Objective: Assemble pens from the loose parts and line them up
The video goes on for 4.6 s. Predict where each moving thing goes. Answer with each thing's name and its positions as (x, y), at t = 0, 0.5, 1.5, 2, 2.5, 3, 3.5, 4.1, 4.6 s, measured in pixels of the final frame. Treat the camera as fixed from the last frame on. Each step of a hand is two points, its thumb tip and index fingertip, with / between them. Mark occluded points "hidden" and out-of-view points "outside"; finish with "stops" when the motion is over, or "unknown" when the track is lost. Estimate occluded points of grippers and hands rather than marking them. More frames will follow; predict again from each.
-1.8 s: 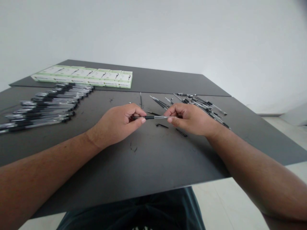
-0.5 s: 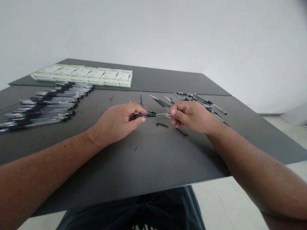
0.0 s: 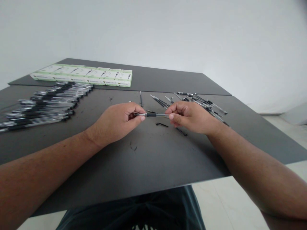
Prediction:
clear pen with black grip: (157, 115) (158, 115) (155, 122) (114, 124) (23, 129) (28, 127) hidden hidden hidden
left hand: (143, 118)/(143, 115) (143, 117)/(144, 115) (147, 123)/(149, 121) (93, 125)/(99, 122) (4, 140)/(10, 136) (5, 135)/(8, 132) (71, 135)/(65, 137) (149, 118)/(146, 120) (145, 122)/(142, 125)
right hand: (167, 117)/(167, 117) (168, 116)/(168, 118) (166, 119)/(164, 121) (171, 111)/(170, 109) (171, 113)/(169, 110) (172, 113)/(169, 109) (175, 109)/(171, 105) (181, 104)/(178, 102) (193, 100)/(190, 97)

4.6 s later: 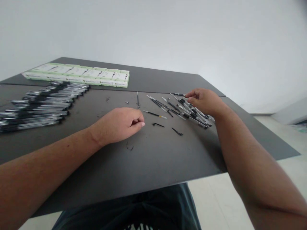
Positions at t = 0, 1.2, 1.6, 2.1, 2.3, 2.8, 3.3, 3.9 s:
clear pen barrel with black grip: hidden hidden hidden (185, 111) (185, 111) (185, 111) (184, 110) (176, 118)
left hand: (142, 123)/(139, 125) (142, 125)/(138, 126) (142, 126)/(139, 126) (142, 126)/(139, 127) (142, 126)/(139, 127) (142, 127)/(140, 128) (143, 122)/(143, 118) (148, 120)/(149, 118)
right hand: (189, 101)/(186, 98) (189, 119)/(190, 119) (192, 107)/(190, 107) (183, 118)/(185, 118) (183, 117)/(185, 118) (183, 116)/(185, 117) (181, 117)/(184, 117) (178, 128)/(178, 128)

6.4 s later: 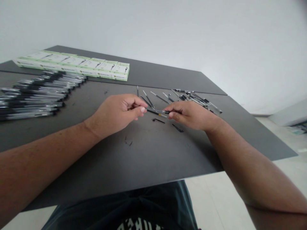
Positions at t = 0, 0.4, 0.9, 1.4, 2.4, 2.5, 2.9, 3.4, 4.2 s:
clear pen barrel with black grip: (169, 112) (162, 118) (161, 120) (158, 120) stops
thin ink refill: (153, 110) (149, 117) hidden hidden hidden hidden hidden hidden hidden
left hand: (144, 109)/(146, 108) (151, 124)/(155, 113) (148, 121)/(147, 122) (145, 121)/(144, 123) stops
right hand: (169, 115)/(162, 114) (164, 121)/(156, 119) (165, 123)/(155, 121) (162, 122)/(152, 122) (162, 123)/(162, 122) (162, 122)/(161, 123) (162, 123)/(161, 123) (165, 123)/(162, 122) (164, 124)/(162, 121)

